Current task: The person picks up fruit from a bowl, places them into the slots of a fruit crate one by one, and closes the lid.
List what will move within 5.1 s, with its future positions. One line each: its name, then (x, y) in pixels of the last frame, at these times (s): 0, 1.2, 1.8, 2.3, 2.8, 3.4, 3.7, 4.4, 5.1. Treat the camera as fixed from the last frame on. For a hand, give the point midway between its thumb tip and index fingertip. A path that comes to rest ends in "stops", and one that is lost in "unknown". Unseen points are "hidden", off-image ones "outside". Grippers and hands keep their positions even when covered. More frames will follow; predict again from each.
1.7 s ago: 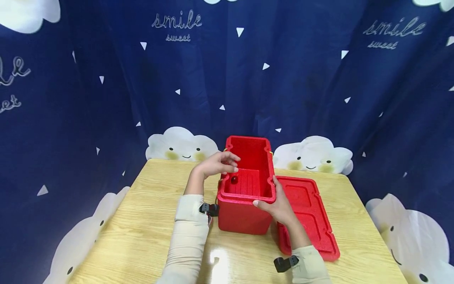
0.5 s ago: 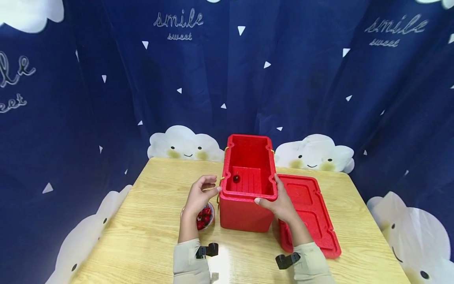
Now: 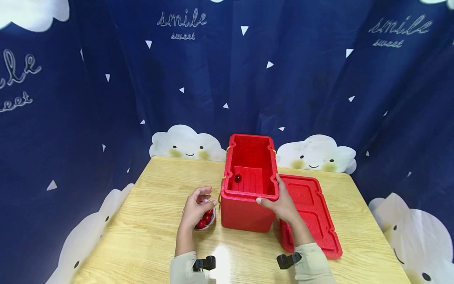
red cherry: (209, 213) (209, 213) (209, 213) (210, 211) (210, 211) (205, 204) (206, 203) (206, 196) (208, 183)
left hand: (216, 195) (209, 210) (212, 212) (212, 212) (212, 212) (207, 206) (207, 204) (208, 197) (209, 183)

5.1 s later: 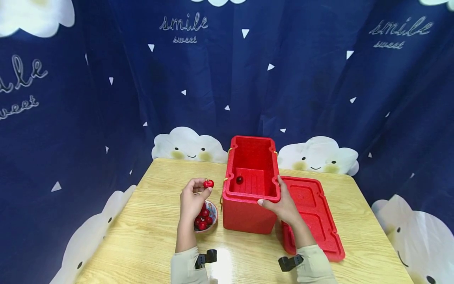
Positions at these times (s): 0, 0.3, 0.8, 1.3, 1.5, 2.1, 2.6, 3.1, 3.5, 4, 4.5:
red cherry: (210, 184) (211, 178) (218, 169) (226, 164) (229, 163) (238, 163) (243, 159) (242, 160) (247, 165) (250, 170) (245, 175)
left hand: (211, 184) (212, 179) (218, 169) (227, 164) (231, 164) (241, 164) (245, 159) (245, 160) (249, 165) (253, 169) (250, 165)

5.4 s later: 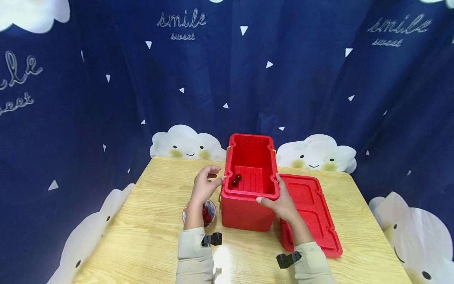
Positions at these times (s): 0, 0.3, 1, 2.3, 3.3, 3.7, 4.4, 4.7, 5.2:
bright red cherry: hidden hidden hidden (190, 215) (190, 216) (190, 216) (193, 211) (190, 211) (193, 203)
left hand: (224, 173) (217, 181) (205, 201) (197, 212) (195, 215) (195, 214) (197, 211) (195, 210) (197, 201)

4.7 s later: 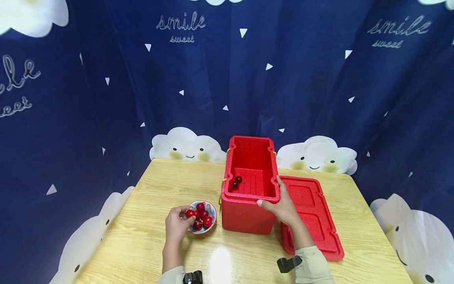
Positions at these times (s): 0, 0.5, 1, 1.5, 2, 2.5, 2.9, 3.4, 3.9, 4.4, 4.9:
bright red cherry: (190, 214) (193, 205) (198, 190) (205, 179) (210, 171) (217, 165) (225, 161) (234, 161) (246, 168) (250, 174) (253, 179)
left hand: (195, 213) (197, 204) (201, 191) (208, 179) (214, 171) (221, 165) (228, 161) (239, 160) (249, 168) (254, 174) (256, 171)

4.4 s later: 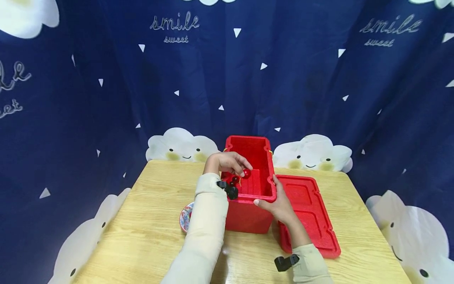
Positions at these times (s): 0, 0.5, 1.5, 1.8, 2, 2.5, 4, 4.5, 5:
left hand: (250, 173) (252, 170) (233, 179) (227, 184) (221, 188) (211, 199) (198, 208) (201, 208) (204, 210)

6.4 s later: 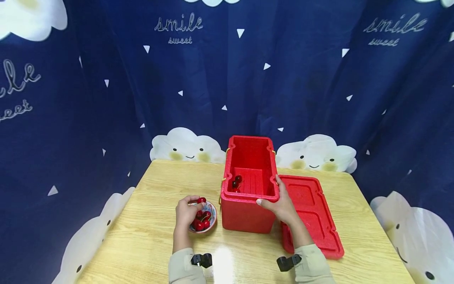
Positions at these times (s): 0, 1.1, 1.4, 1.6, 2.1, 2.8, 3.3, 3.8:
dark red cherry: (202, 201) (210, 179) (215, 176) (217, 172) (221, 168) (227, 167) (229, 166) (234, 164)
left hand: (204, 201) (213, 180) (217, 175) (219, 173) (224, 169) (230, 168) (231, 167) (236, 164)

